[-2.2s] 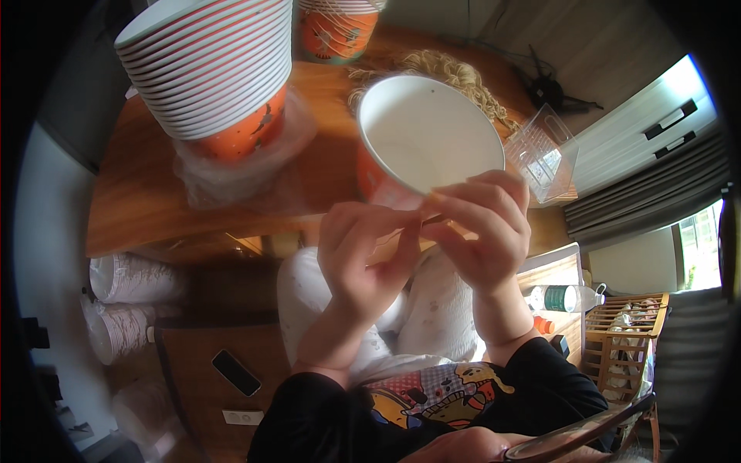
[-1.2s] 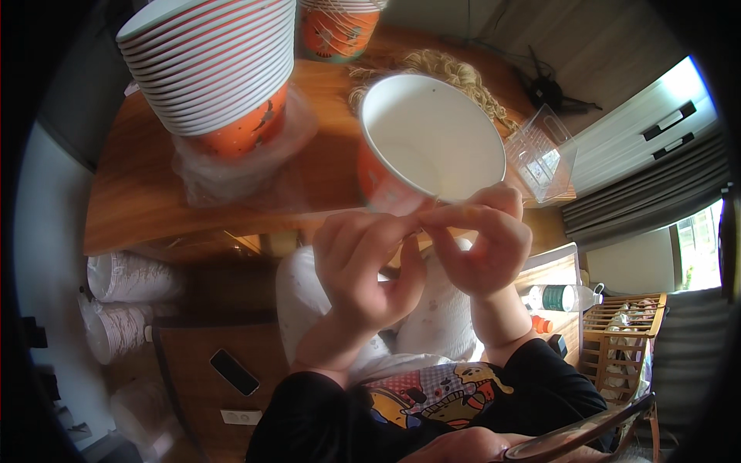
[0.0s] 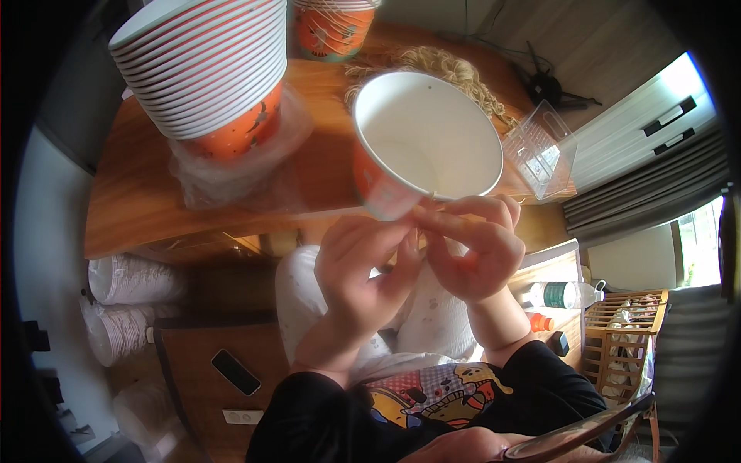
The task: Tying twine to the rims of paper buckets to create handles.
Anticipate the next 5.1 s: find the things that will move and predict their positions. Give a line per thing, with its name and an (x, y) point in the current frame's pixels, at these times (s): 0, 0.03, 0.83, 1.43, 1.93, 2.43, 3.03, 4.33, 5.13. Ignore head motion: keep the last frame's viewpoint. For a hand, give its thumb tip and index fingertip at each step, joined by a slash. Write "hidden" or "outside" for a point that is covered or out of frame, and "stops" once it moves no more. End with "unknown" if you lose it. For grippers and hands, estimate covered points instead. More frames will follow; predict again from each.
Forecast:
piece of twine: (431, 201) (431, 202) (444, 216) (439, 208) (434, 208) (432, 205) (435, 206) (444, 220) (438, 218)
left hand: (405, 236)/(409, 228) (406, 236)/(409, 228) (422, 223)/(421, 216) (429, 219)/(431, 210) (430, 219)/(427, 212) (427, 217)/(425, 211) (430, 216)/(429, 211) (429, 226)/(438, 230) (431, 226)/(434, 224)
right hand: (423, 229)/(426, 212) (424, 229)/(426, 212) (456, 219)/(469, 214) (442, 213)/(451, 206) (436, 215)/(450, 205) (435, 218)/(455, 207) (445, 218)/(468, 205) (447, 244)/(476, 252) (450, 242)/(482, 227)

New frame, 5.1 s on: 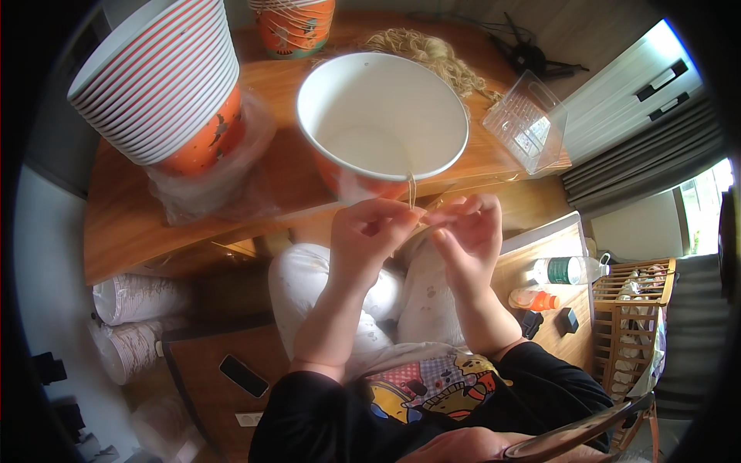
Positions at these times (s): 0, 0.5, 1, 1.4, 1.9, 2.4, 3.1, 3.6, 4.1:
left hand: (408, 215)/(412, 212) (407, 221)/(412, 216) (406, 219)/(410, 216) (416, 224)/(416, 219) (415, 230)/(417, 227) (416, 223)/(424, 225) (412, 216)/(416, 216) (408, 218)/(409, 222) (412, 215)/(417, 211)
right hand: (430, 230)/(464, 211) (426, 226)/(460, 210) (429, 225)/(453, 209) (434, 210)/(454, 204) (424, 197)/(459, 181) (436, 231)/(470, 233) (432, 226)/(476, 224) (433, 222)/(472, 219) (419, 244)/(456, 234)

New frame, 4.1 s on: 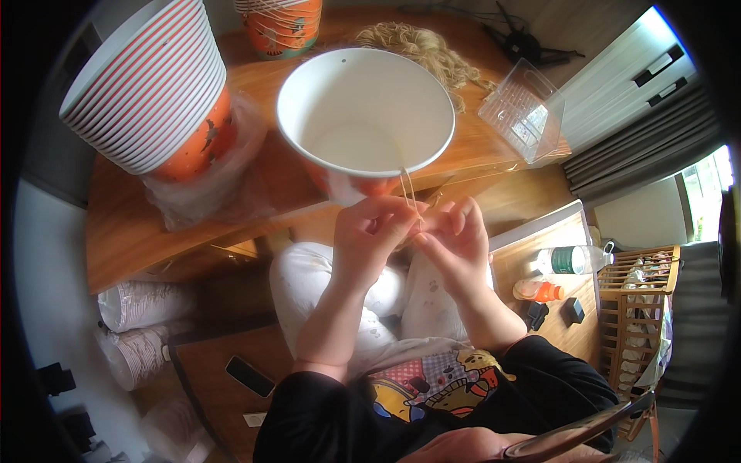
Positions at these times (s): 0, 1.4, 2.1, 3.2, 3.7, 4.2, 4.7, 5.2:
orange paper bucket with white interior: (365, 124) (365, 124) (364, 121) (376, 131) (470, 177) (412, 155) (380, 152) (351, 115)
piece of twine: (416, 206) (418, 226) (406, 235) (465, 247) (461, 277) (478, 198) (393, 167) (426, 151)
left hand: (408, 209)/(413, 205) (403, 213)/(421, 210) (379, 179)/(405, 183) (408, 225)/(408, 198) (447, 270)/(452, 244) (303, 231)/(320, 232) (417, 256)/(370, 207) (369, 186)/(307, 152)
right hand: (416, 239)/(454, 227) (418, 266)/(465, 263) (411, 293)/(446, 295) (535, 263)/(564, 265) (562, 145)/(562, 111) (498, 172)/(484, 167) (460, 206)/(453, 209) (507, 216)/(506, 216)

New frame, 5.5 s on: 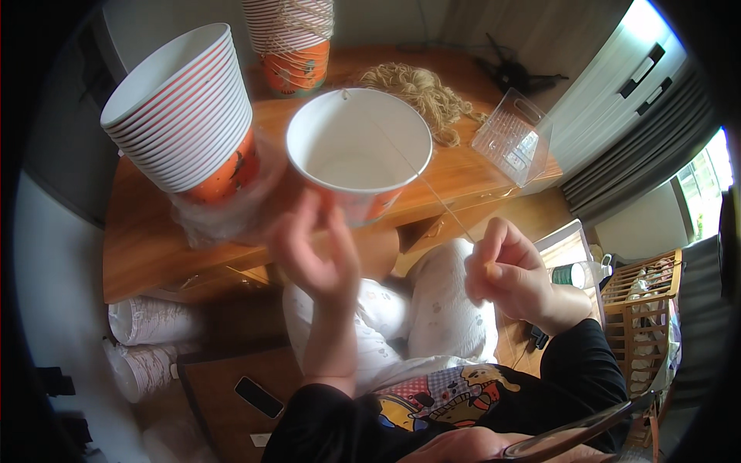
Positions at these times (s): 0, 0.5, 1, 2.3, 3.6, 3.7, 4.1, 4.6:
piece of twine: (428, 185) (431, 193) (441, 185) (423, 175) (427, 167) (427, 167) (425, 168) (366, 132)
left hand: (343, 216)/(318, 207) (410, 248)/(443, 243) (411, 245)/(423, 237) (415, 254)/(423, 278) (384, 225)/(399, 236) (376, 219)/(395, 231) (378, 208)/(396, 218) (380, 202)/(394, 216)
right hand: (496, 269)/(495, 258) (481, 278)/(483, 269) (474, 241)/(475, 223) (442, 246)/(448, 221) (432, 231)/(453, 201) (433, 231)/(456, 201) (441, 227)/(471, 200) (407, 193)/(388, 175)

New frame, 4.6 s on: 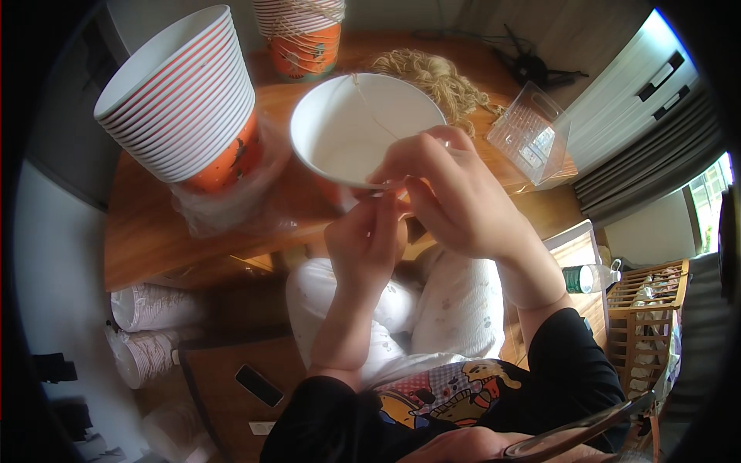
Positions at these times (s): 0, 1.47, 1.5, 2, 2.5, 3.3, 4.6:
piece of twine: (376, 119) (405, 140) (399, 140) (416, 165) (429, 144) (434, 151) (425, 169)
left hand: (389, 195)/(403, 210) (329, 436)/(345, 412) (331, 432)/(347, 407) (392, 205)/(400, 196) (391, 211)/(389, 207) (383, 209)/(375, 205) (386, 216)/(378, 211)
right hand: (418, 187)/(398, 167) (423, 184)/(420, 159) (422, 184)/(420, 159) (430, 230)/(443, 205) (423, 235)/(442, 216) (407, 232)/(422, 217) (406, 223)/(430, 204)

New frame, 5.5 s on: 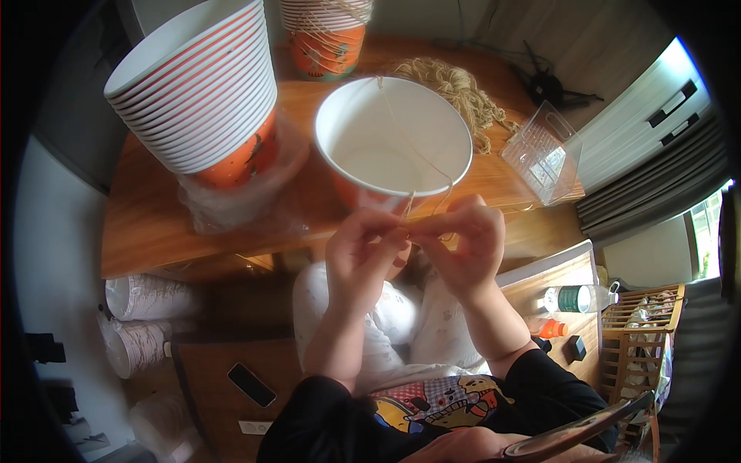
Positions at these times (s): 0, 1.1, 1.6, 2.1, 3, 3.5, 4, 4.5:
piece of twine: (447, 183) (410, 168) (413, 173) (408, 174) (410, 175) (418, 182) stops
left hand: (396, 232)/(396, 224) (378, 232)/(374, 227) (372, 225)/(368, 223) (367, 236)/(364, 231) (375, 236)/(370, 223) (371, 233)/(371, 228) (372, 236)/(372, 232) (376, 241)/(379, 238)
right hand: (412, 240)/(436, 216) (391, 231)/(422, 221) (398, 231)/(416, 236) (387, 233)/(411, 217) (391, 229)/(431, 245) (401, 239)/(428, 262) (395, 234)/(424, 244) (403, 236)/(427, 229)

